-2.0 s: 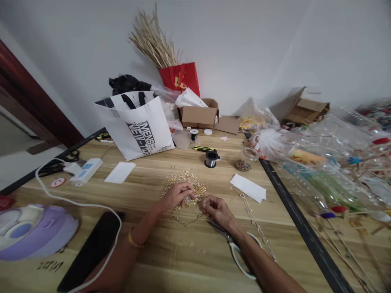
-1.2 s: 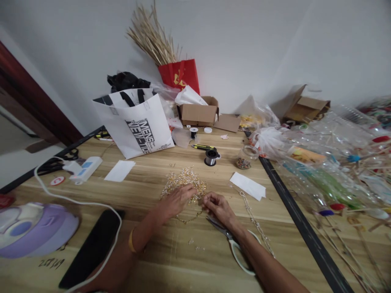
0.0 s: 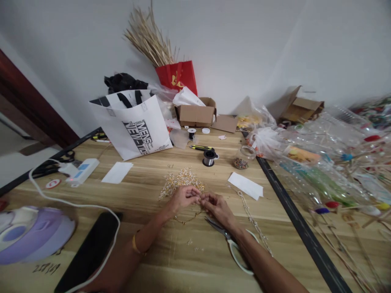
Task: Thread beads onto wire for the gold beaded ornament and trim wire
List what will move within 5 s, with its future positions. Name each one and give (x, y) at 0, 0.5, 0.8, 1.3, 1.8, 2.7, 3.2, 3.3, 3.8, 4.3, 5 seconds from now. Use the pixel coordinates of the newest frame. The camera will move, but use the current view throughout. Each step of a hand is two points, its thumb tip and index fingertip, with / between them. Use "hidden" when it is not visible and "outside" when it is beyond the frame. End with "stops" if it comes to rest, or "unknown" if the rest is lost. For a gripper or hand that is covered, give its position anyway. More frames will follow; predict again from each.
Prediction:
left hand: (201, 200)/(200, 196) (199, 199)/(201, 196) (197, 201)/(202, 199) (192, 194)/(196, 195) (193, 196)/(197, 197) (198, 201)/(204, 196) (205, 207)/(205, 198) (205, 206)/(203, 201) (203, 202)/(201, 203) (202, 199)/(199, 199) (201, 197)/(199, 198)

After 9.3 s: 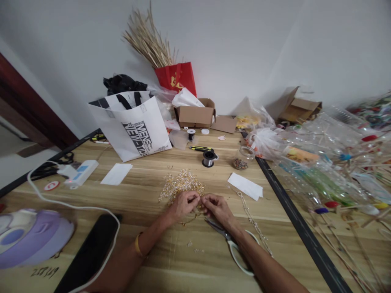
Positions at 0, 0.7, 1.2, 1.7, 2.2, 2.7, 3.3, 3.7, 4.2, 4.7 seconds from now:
left hand: (200, 199)/(199, 205) (199, 196)/(198, 201) (200, 196)/(198, 201) (199, 194)/(197, 200) (204, 199)/(203, 204) (204, 199)/(203, 198) (203, 202)/(201, 204) stops
right hand: (202, 200)/(202, 206) (199, 208)/(200, 207) (201, 207)/(200, 210) (201, 202)/(201, 206) (200, 203)/(200, 203) (202, 200)/(203, 204) stops

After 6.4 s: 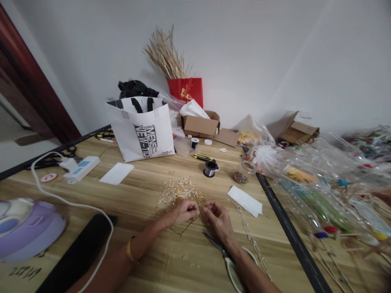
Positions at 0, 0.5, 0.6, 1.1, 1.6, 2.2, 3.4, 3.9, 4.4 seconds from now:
gold beaded wire strand: (187, 227) (187, 227) (187, 228) (184, 230) (183, 231) (182, 233) (182, 233) (186, 229) (187, 227)
left hand: (201, 214)/(197, 217) (200, 214)/(197, 217) (200, 215)/(197, 218) (201, 220)/(198, 223) (201, 221)/(198, 224) (202, 223)/(199, 226) (202, 221)/(198, 225) (202, 214)/(197, 219) (203, 210)/(198, 215)

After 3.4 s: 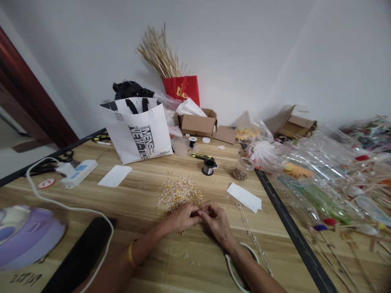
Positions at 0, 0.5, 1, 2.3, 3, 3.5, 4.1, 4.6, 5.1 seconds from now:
gold beaded wire strand: (182, 233) (186, 228) stops
left hand: (202, 219)/(198, 223) (201, 213)/(197, 218) (202, 209)/(198, 214) stops

